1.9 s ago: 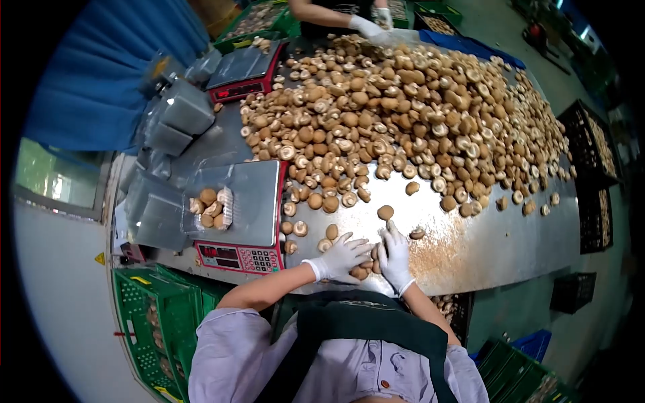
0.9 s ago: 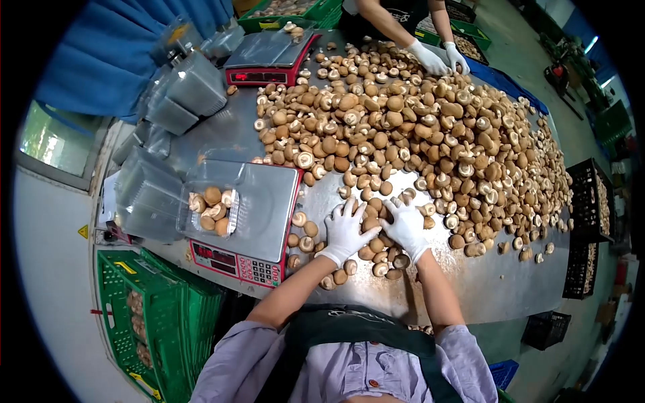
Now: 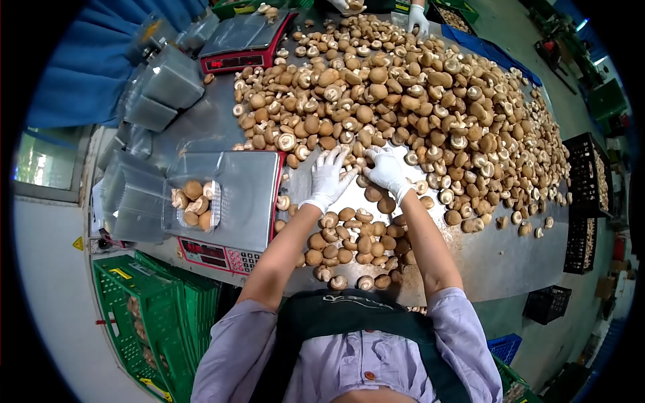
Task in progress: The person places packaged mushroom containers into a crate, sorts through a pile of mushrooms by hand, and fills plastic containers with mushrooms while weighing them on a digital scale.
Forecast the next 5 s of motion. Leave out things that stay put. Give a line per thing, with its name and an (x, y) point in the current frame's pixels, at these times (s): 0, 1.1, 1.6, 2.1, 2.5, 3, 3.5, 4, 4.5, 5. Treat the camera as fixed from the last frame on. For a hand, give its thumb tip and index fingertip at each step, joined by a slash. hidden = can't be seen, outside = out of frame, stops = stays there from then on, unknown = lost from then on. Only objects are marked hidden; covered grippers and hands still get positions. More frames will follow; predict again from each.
handful of brown mushrooms: hidden hidden hidden (367, 228) (367, 256) (381, 278) stops
left hand: (355, 173)/(346, 149) (373, 210)/(371, 206) (355, 228)/(358, 222) (367, 239)/(372, 220) (378, 250)/(385, 239) (389, 245)/(407, 258) (367, 239)/(393, 255) (368, 246)/(392, 265) (377, 254)/(400, 266) (376, 255)/(398, 263)
right hand: (365, 166)/(365, 151) (411, 258)/(414, 250) (410, 221)/(412, 202) (466, 250)/(455, 237) (438, 223)/(447, 215) (426, 243)/(415, 234) (446, 215)/(454, 208) (415, 236)/(419, 226) (438, 212)/(447, 203) (419, 253)/(418, 240)

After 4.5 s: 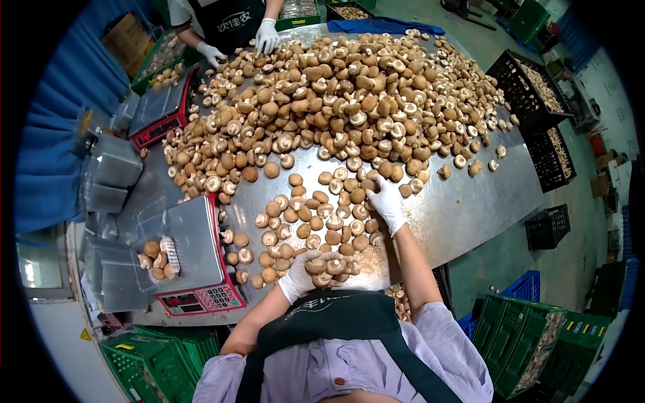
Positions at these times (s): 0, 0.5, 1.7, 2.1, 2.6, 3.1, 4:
handful of brown mushrooms: (331, 267) (330, 268) (325, 262) (323, 269) (295, 259) (136, 263) (139, 267)
left hand: (314, 249)/(343, 252) (315, 250)/(339, 251) (311, 246)/(333, 238) (315, 246)/(336, 247) (286, 257)/(300, 245) (144, 268)/(126, 254) (124, 272)/(122, 264)
right hand: (366, 190)/(372, 178) (348, 233)/(345, 221) (388, 179)/(394, 161) (318, 260)/(315, 235) (341, 227)/(329, 223) (289, 233)/(281, 230) (249, 223)/(243, 217)

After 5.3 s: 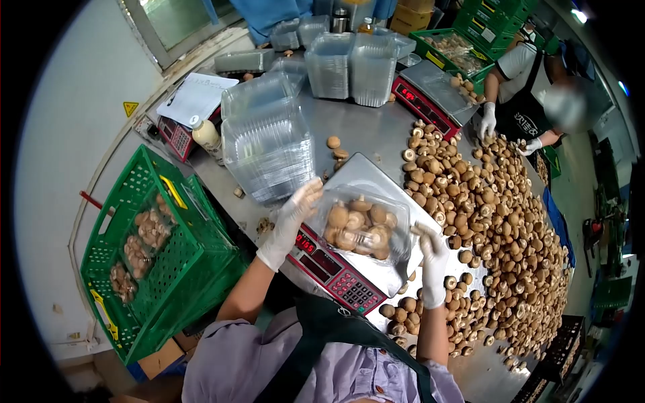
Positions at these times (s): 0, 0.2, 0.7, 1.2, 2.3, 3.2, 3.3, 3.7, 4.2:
clear clamshell container of mushrooms: (359, 226) (360, 225) (368, 235) (380, 260) (387, 245) (396, 234) (397, 234) (394, 234) (384, 236)
left hand: (307, 196)/(317, 181) (327, 244)/(322, 217) (326, 257)/(324, 249) (325, 254)/(325, 243) (329, 258)/(334, 245) (374, 272)/(389, 222) (375, 272)/(391, 224) (376, 245)/(390, 219) (363, 186)/(361, 169)
right hand: (418, 236)/(419, 223) (397, 262)/(405, 249) (396, 269)/(400, 264) (407, 271)/(415, 259) (387, 279)/(392, 284) (412, 267)/(421, 254) (414, 265)/(423, 254) (415, 265)/(423, 254) (403, 235)/(417, 223)

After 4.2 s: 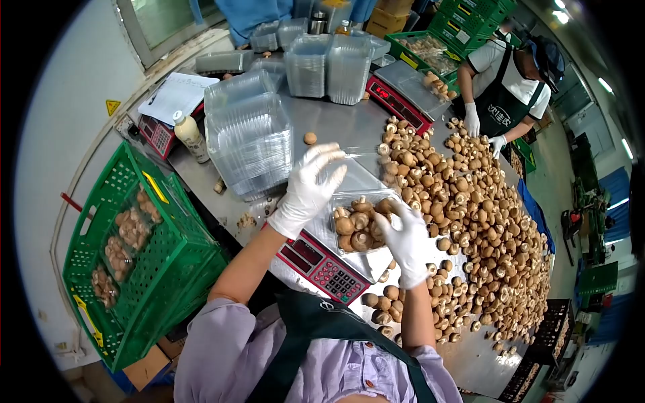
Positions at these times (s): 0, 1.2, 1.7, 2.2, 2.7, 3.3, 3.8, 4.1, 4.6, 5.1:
clear clamshell container of mushrooms: (363, 222) (365, 223) (358, 210) (354, 207) (371, 223) stops
brown shiitake mushroom: (384, 210) (438, 294) (459, 390) hidden hidden hidden hidden hidden hidden hidden
large brown shiitake mushroom: hidden hidden hidden hidden hidden hidden hidden hidden (483, 272) (446, 293)
left hand: (342, 169)/(340, 154) (372, 248)/(383, 216) (378, 240)/(387, 214) (379, 233)/(388, 211) (399, 267)/(410, 252) (396, 328)/(417, 309) (409, 312)/(421, 296) (410, 311)/(421, 296) (414, 309)/(424, 293) (447, 307)/(458, 282)
right hand: (381, 218)/(395, 206) (432, 304)/(439, 299) (455, 391)/(458, 393) outside (457, 340)/(459, 337) (451, 310)/(455, 305) (457, 295)/(461, 291) (459, 285)/(461, 280) (484, 279)/(487, 276) (458, 290)/(450, 287)

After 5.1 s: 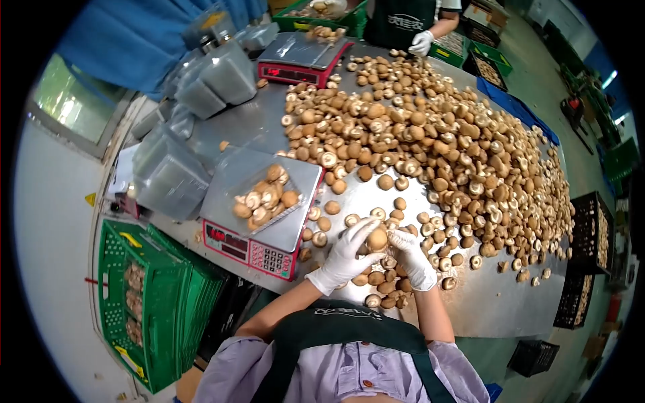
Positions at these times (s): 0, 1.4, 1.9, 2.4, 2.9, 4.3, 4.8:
clear clamshell container of mushrooms: (265, 197) (273, 198) (280, 193) (280, 190) (164, 243) hidden hidden
large brown shiitake mushroom: (377, 240) (251, 185) hidden hidden hidden hidden hidden
left hand: (379, 256)/(376, 223) (200, 161)/(211, 156) (240, 231)/(227, 214) (235, 227)/(235, 222) (130, 258)/(134, 240) (152, 197)/(149, 186) (148, 192)/(150, 184)
right hand: (392, 231)/(382, 230) (331, 180)/(327, 179) (311, 198)/(313, 197) (307, 213)/(305, 209) (195, 270)/(197, 265) (264, 246)/(268, 243) (268, 246)/(273, 243)

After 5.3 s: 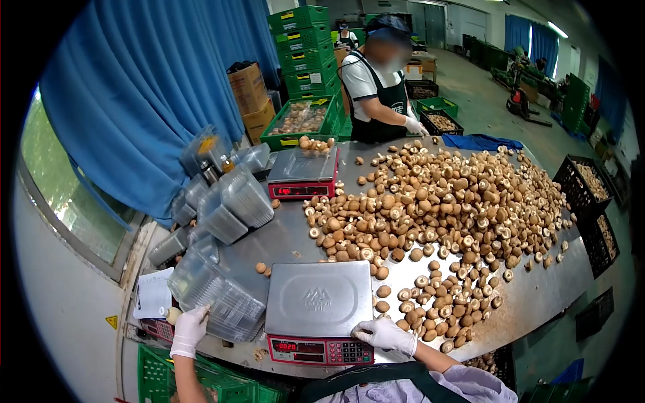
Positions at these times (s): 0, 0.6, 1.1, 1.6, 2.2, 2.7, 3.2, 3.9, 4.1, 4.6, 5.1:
empty clear clamshell container: (217, 292) (217, 295) (154, 230) (312, 300) stops
left hand: (207, 316)/(209, 307) (200, 306)/(202, 296) (154, 277)/(153, 267) (314, 332)/(319, 320) (419, 348)/(417, 322) (437, 307)/(432, 290) (421, 322)/(418, 305) (443, 324)/(441, 297) (425, 326)/(422, 306) (406, 324)/(396, 313) (390, 304)/(392, 298)
right hand: (355, 334)/(355, 332) (357, 335)/(357, 333) (374, 347)/(373, 345) (411, 352)/(410, 349) (452, 352)/(457, 347) (452, 332)/(454, 328) (474, 289)/(480, 277) (455, 318)/(461, 302) (479, 310)/(481, 300) (494, 278)/(494, 272) (460, 273)/(458, 265)

